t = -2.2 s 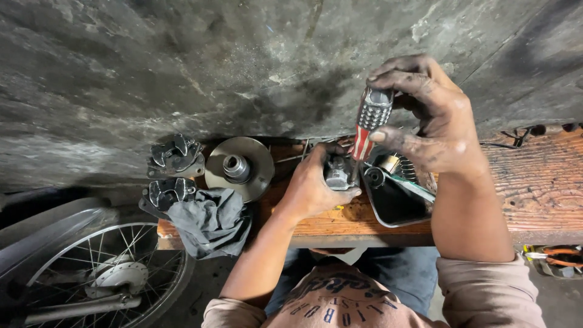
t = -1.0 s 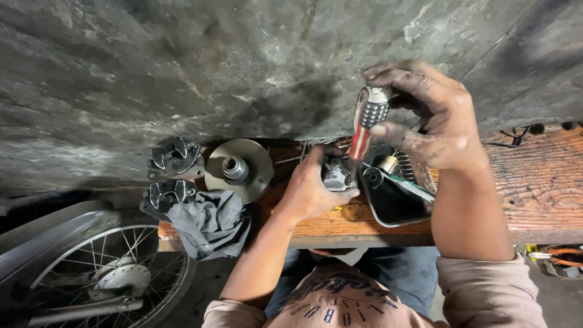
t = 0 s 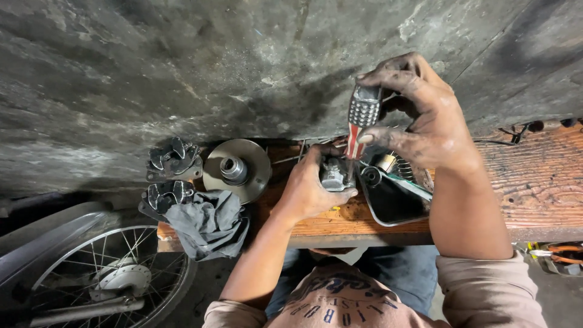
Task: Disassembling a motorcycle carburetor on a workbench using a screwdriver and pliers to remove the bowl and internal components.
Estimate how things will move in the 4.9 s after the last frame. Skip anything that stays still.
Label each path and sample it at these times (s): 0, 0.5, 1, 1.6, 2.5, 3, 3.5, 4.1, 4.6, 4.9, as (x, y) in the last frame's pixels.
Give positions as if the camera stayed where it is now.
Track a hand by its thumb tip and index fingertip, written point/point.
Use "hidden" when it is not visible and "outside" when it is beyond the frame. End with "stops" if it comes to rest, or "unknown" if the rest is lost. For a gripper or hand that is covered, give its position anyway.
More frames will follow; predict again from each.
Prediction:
stars-and-stripes handled screwdriver: (360, 129) (362, 132) (364, 131) (364, 135) (363, 136) (364, 139) (365, 140) (367, 140) stops
right hand: (363, 146)/(365, 80) (361, 137)/(368, 81) (360, 132)/(370, 83) (374, 131)/(367, 92) (378, 129)/(369, 90) (376, 148)/(366, 100) (371, 158)/(366, 97) (371, 152)/(369, 95) (380, 134)/(369, 90) (378, 140)/(373, 88)

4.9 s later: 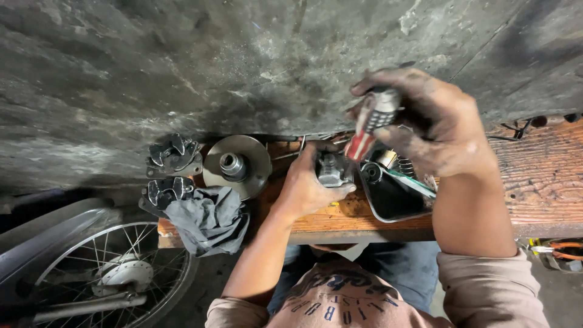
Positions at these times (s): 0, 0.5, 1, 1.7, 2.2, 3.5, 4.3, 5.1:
stars-and-stripes handled screwdriver: (369, 131) (411, 125) (363, 168) (366, 169) (363, 171) hidden hidden (419, 209)
carburetor body with orange float: (334, 171) (331, 170) (328, 169) (329, 169) (329, 170) (316, 194) stops
silver carburetor float bowl: (332, 169) (329, 166) (327, 165) (328, 165) (328, 165) (316, 190) (315, 191) (358, 157)
left hand: (353, 192)/(326, 150) (349, 189)/(320, 146) (342, 183)/(324, 145) (347, 183)/(322, 143) (348, 186)/(323, 144) (335, 213)/(309, 159) (330, 219)/(298, 152) (337, 216)/(300, 154)
right hand: (377, 134)/(371, 81) (378, 119)/(379, 117) (349, 179)/(347, 163) (354, 176)/(352, 159) (346, 180)/(348, 160) (351, 160)/(349, 152) (320, 218)/(317, 173) (359, 179)/(360, 142)

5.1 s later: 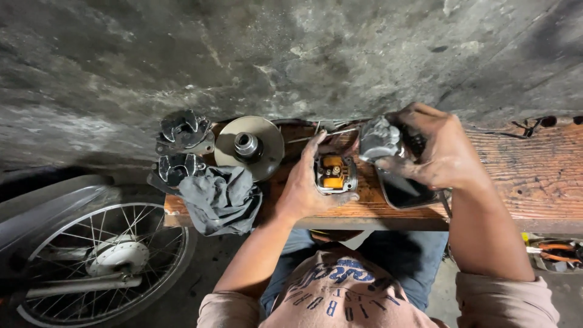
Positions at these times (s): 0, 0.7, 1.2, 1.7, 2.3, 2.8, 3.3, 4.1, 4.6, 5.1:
stars-and-stripes handled screwdriver: (441, 193) (464, 196) (461, 197) (437, 193) (416, 192) (422, 158) (402, 162) (382, 188) (370, 198) (376, 194)
silver carburetor float bowl: (381, 140) (404, 140) (409, 132) (400, 136) stops
left hand: (354, 198)/(320, 135) (357, 197)/(332, 138) (352, 200)/(327, 137) (340, 197)/(324, 145) (337, 199)/(325, 148) (345, 198)/(326, 149) (350, 198)/(328, 150) stops
right hand: (382, 161)/(384, 125) (388, 154)/(415, 130) (399, 134)/(421, 108) (407, 134)/(405, 119) (393, 144)/(389, 131) (433, 138)/(445, 117) (402, 157)/(413, 143) (380, 201)/(385, 189) (375, 225)/(362, 221) (379, 218)/(373, 211)

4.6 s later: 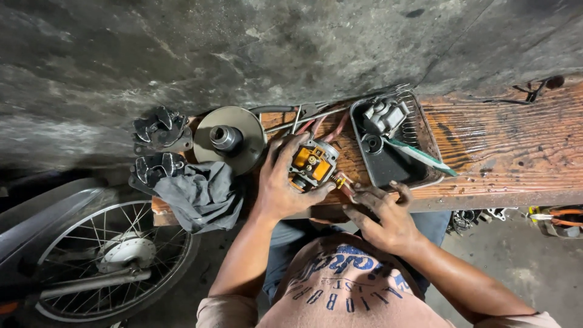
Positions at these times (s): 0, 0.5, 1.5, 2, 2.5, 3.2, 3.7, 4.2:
stars-and-stripes handled screwdriver: (348, 189) (353, 186) (361, 186) (362, 187) (364, 186) (361, 191) stops
left hand: (330, 184)/(304, 139) (331, 186)/(303, 139) (341, 182)/(314, 137) (340, 185)/(313, 139) (334, 186)/(306, 142) (325, 185)/(300, 146) (330, 188)/(300, 149) (324, 186)/(295, 156)
right hand: (359, 215)/(347, 211) (360, 208)/(355, 201) (363, 205)/(363, 205) (364, 209)/(363, 208) (369, 213)/(369, 209) (369, 217)/(373, 201) (332, 123)/(311, 115) (287, 138)/(289, 136)

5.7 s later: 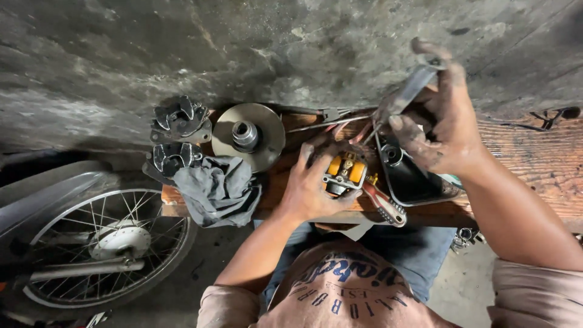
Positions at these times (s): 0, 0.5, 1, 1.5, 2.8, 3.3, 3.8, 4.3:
carburetor body with orange float: (345, 170) (344, 168) (345, 155) (344, 151) (353, 144) (354, 143) (350, 145) (350, 146)
gray-handled screwdriver: (401, 99) (402, 118) (385, 117) (386, 115) (395, 113) (404, 106) (388, 111) (385, 110)
left hand: (357, 192)/(340, 144) (361, 195)/(339, 137) (368, 182)/(333, 129) (356, 177)/(341, 121) (365, 167)/(349, 118) (369, 167)/(348, 118) (360, 171)/(347, 118) (362, 171)/(345, 120)
right hand: (388, 116)/(418, 49) (386, 142)/(435, 75) (381, 131)/(392, 84) (383, 124)/(395, 80) (391, 123)/(409, 74) (399, 119)/(421, 69) (385, 120)/(404, 74) (382, 120)/(401, 75)

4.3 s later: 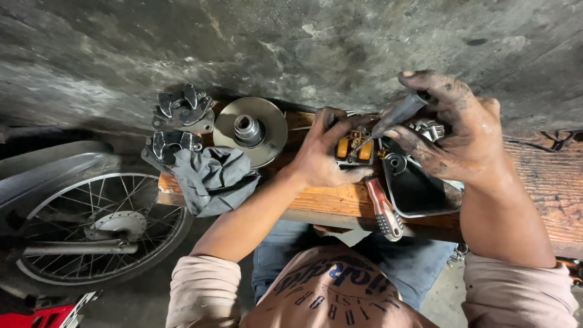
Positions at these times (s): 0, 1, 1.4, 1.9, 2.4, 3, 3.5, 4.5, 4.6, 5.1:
gray-handled screwdriver: (394, 116) (383, 128) (385, 123) stops
right hand: (390, 126)/(414, 81) (382, 129)/(389, 102) (384, 128)/(387, 92) (382, 134)/(391, 94) (390, 125)/(398, 97) (384, 129)/(390, 101) (385, 142)/(397, 104) (391, 130)/(407, 103) (389, 131)/(397, 113) (388, 129)/(397, 111)

